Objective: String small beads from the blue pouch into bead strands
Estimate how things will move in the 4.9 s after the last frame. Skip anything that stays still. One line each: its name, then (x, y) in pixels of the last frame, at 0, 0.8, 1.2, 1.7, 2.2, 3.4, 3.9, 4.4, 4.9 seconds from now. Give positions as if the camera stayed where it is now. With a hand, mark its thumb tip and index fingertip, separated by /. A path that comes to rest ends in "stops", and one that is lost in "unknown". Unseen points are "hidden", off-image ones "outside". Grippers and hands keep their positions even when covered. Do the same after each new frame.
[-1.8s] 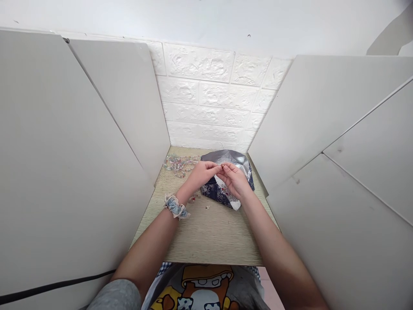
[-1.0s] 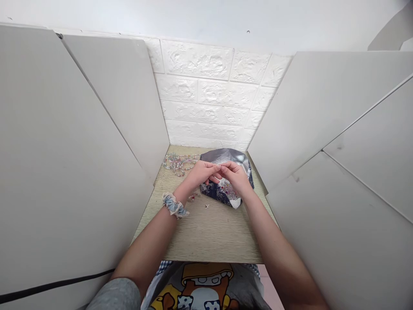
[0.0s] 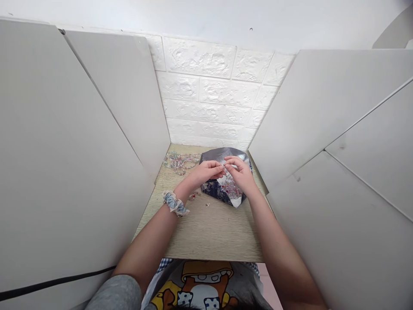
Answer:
thin thread strung with small beads: (223, 166) (223, 167) (223, 166) (222, 166) (222, 166) (224, 166) (207, 160) stops
left hand: (227, 168)/(225, 173) (224, 167)/(224, 172) (225, 168)/(223, 172) (224, 168)/(221, 174) (224, 168)/(220, 173) (226, 167)/(226, 174) (190, 148)/(191, 153) (191, 148)/(191, 158) (202, 159)/(205, 152)
right hand: (227, 165)/(224, 168) (227, 168)/(225, 170) (227, 165)/(226, 165) (226, 166)/(223, 166) (226, 165)/(224, 166) (226, 166)/(225, 169) (265, 156)/(264, 159) (262, 154)/(260, 158) (214, 171)/(210, 173)

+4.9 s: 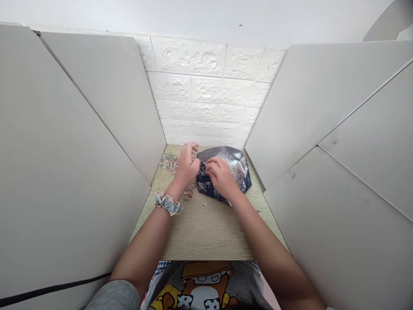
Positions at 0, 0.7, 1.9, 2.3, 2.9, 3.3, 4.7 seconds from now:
thin thread strung with small beads: (201, 163) (215, 163) (211, 166) (210, 165) (206, 160) (205, 164) (213, 162)
left hand: (197, 160)/(200, 152) (216, 163)/(216, 170) (212, 166)/(211, 174) (209, 166)/(209, 173) (207, 158)/(208, 163) (204, 162)/(202, 165) (214, 162)/(216, 166)
right hand: (210, 171)/(206, 173) (234, 159)/(231, 158) (211, 177)/(207, 174) (233, 167)/(228, 164) (228, 173)/(225, 173) (222, 172)/(219, 173) (216, 171)/(213, 172)

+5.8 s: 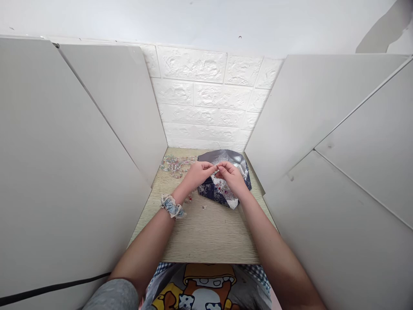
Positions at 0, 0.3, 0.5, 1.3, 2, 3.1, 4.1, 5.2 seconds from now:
thin thread strung with small beads: (216, 168) (216, 168) (216, 168) (215, 170) (217, 165) (209, 161) (216, 169) (219, 169)
left hand: (218, 167)/(215, 175) (219, 168)/(215, 176) (218, 167)/(214, 176) (217, 168)/(212, 177) (212, 166)/(211, 171) (203, 157)/(204, 158) (217, 168)/(213, 174) (222, 169)/(218, 176)
right hand: (219, 167)/(217, 168) (218, 167)/(216, 169) (218, 167)/(216, 169) (218, 170)/(216, 173) (244, 158)/(243, 160) (233, 161)/(233, 163) (229, 186)/(225, 187) (223, 169)/(220, 168)

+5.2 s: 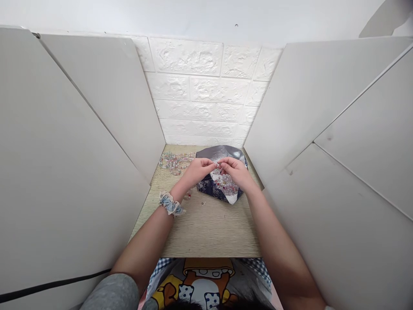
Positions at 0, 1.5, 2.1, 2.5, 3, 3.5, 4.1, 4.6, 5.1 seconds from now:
thin thread strung with small beads: (217, 164) (203, 158) (208, 154) (200, 154) (213, 165) (208, 162) (212, 162) stops
left hand: (220, 165)/(216, 172) (182, 145)/(181, 157) (185, 151)/(186, 161) (187, 150)/(187, 153) (216, 166)/(214, 172) (209, 162)/(207, 167) (213, 163)/(211, 169) (216, 163)/(215, 167) (216, 162)/(215, 167)
right hand: (221, 165)/(218, 164) (256, 149)/(254, 154) (258, 150)/(256, 154) (233, 157)/(231, 158) (217, 166)/(214, 167) (218, 180)/(217, 183) (219, 162)/(217, 164) stops

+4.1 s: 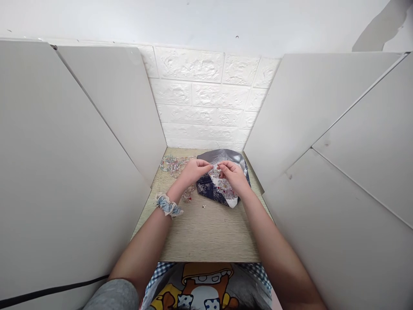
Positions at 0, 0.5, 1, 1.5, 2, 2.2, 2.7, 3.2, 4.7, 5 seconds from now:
thin thread strung with small beads: (213, 166) (215, 167) (214, 167) (215, 167) (219, 169) (219, 166) (204, 158) (209, 162) (211, 165) (213, 167)
left hand: (214, 167)/(212, 172) (217, 167)/(216, 171) (216, 166)/(215, 171) (217, 167)/(214, 174) (216, 171)/(216, 177) (209, 168)/(203, 177) (188, 156)/(188, 164) (206, 159)/(210, 154) (211, 165)/(211, 170) (213, 167)/(212, 172)
right hand: (220, 166)/(218, 168) (221, 166)/(218, 166) (219, 167)/(217, 167) (217, 168)/(216, 169) (222, 165)/(223, 167) (240, 158)/(240, 160) (252, 156)/(253, 160) (218, 168)/(217, 169) (218, 174)/(216, 177) (218, 165)/(217, 168)

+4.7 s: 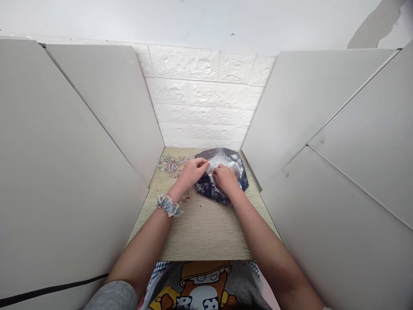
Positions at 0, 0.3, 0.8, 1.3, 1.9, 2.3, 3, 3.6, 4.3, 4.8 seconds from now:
right hand: (216, 173)/(214, 176) (215, 164)/(215, 167) (218, 163)/(215, 165) (216, 166)/(216, 165) (215, 167)/(214, 166) stops

